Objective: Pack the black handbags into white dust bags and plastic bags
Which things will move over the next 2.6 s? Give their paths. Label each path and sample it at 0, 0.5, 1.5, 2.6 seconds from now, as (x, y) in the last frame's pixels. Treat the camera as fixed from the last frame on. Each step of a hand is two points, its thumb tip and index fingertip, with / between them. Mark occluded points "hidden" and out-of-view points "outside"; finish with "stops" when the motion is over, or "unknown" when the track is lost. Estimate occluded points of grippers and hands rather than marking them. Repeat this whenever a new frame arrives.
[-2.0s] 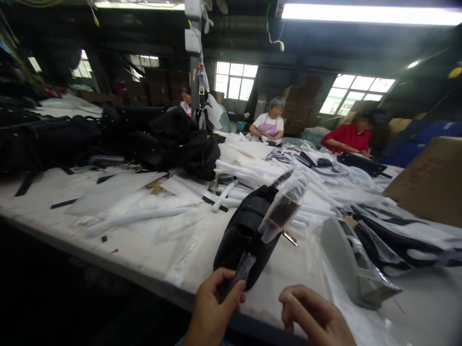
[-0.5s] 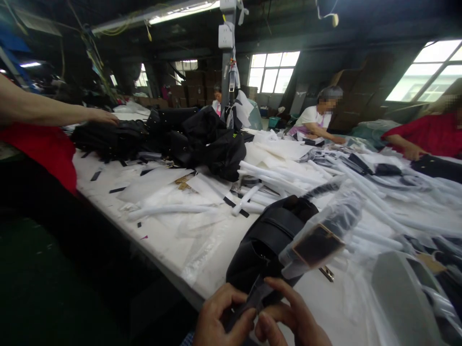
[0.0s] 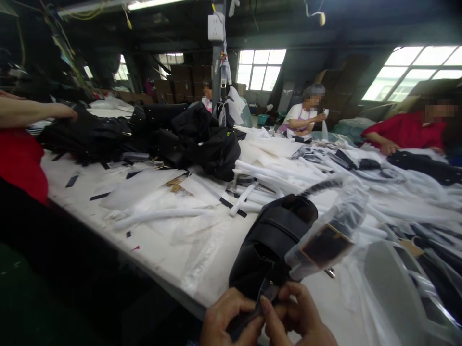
left hand: (260, 318)/(260, 324) (259, 320)/(257, 325) (265, 332)/outside (265, 334)/(259, 332)

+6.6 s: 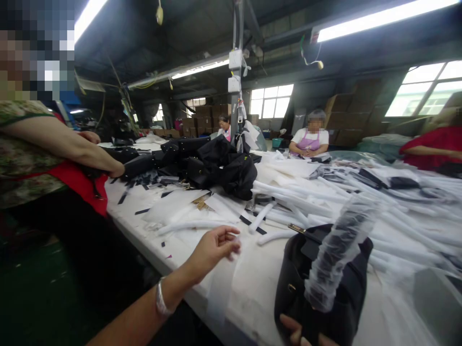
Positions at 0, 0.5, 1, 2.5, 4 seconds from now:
black handbag: hidden hidden hidden (325, 278) (315, 272)
clear plastic strap sleeve: (220, 288) outside outside outside outside
left hand: (241, 244)/(238, 234) (286, 323)/(282, 315) outside/(245, 334) (314, 310)/(304, 304) (297, 292)/(294, 290)

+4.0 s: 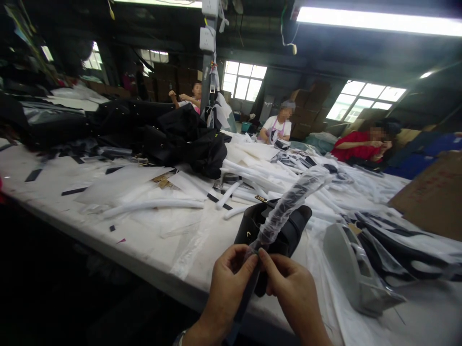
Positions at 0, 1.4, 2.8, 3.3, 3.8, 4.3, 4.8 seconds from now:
black handbag: (273, 235) (267, 235) (275, 244) (274, 245) (273, 246) (274, 238) (271, 238)
clear plastic strap sleeve: (244, 298) (250, 262) (243, 267) (244, 269) (244, 271) (247, 281) (245, 280)
left hand: (258, 254)/(255, 252) (251, 287)/(264, 273) (258, 274)/(249, 281) unknown
right hand: (259, 249)/(259, 267) (254, 255)/(257, 281) (387, 271)/(383, 277) (419, 291)/(407, 289) (391, 310)/(390, 311) (257, 272)/(255, 287) (258, 277)/(259, 292)

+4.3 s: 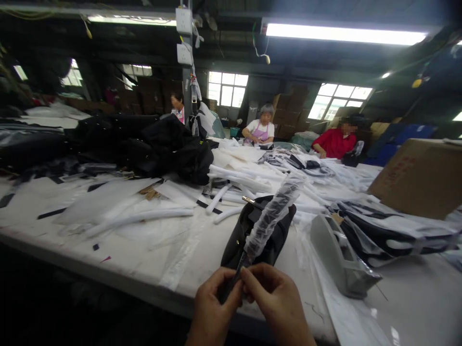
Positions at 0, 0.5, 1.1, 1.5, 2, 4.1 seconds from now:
black handbag: (257, 235) (256, 236) (257, 237) (256, 236) (257, 238) (243, 246)
clear plastic strap sleeve: (235, 282) (233, 281) (235, 295) (238, 285) (242, 272) (195, 220)
left hand: (246, 278)/(245, 289) (242, 280)/(242, 287) (245, 281)/(242, 300) (246, 281)/(244, 299) (249, 282)/(245, 278) (215, 272)/(236, 232)
right hand: (240, 270)/(241, 285) (243, 274)/(246, 290) (249, 280)/(251, 285) (245, 276)/(249, 278) (231, 276)/(248, 263) (267, 284)/(267, 242)

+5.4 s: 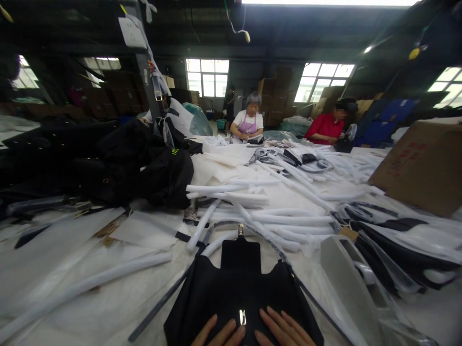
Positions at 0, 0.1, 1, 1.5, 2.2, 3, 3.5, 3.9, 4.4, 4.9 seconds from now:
white foam sheet: hidden hidden (287, 190) (251, 296) (232, 305) (236, 310) (239, 310) (240, 309) stops

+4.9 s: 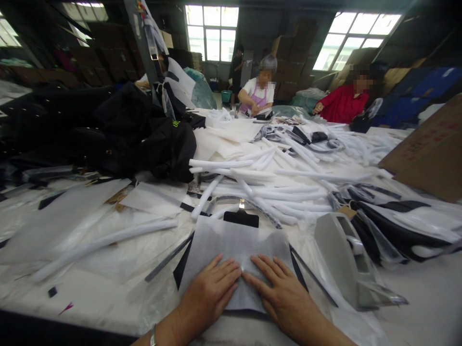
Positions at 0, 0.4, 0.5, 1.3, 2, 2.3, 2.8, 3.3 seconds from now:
white foam sheet: (238, 263) (237, 264) (237, 263) (237, 264) (236, 256) (237, 252) (238, 241) (237, 243)
left hand: (233, 283)/(244, 272) (232, 284)/(243, 272) (232, 283)/(243, 272) (233, 280)/(239, 269) (225, 276)/(235, 267) unknown
right hand: (275, 296)/(243, 275) (276, 296)/(243, 274) (277, 297)/(244, 275) (270, 291)/(238, 269) (259, 282)/(247, 262) unknown

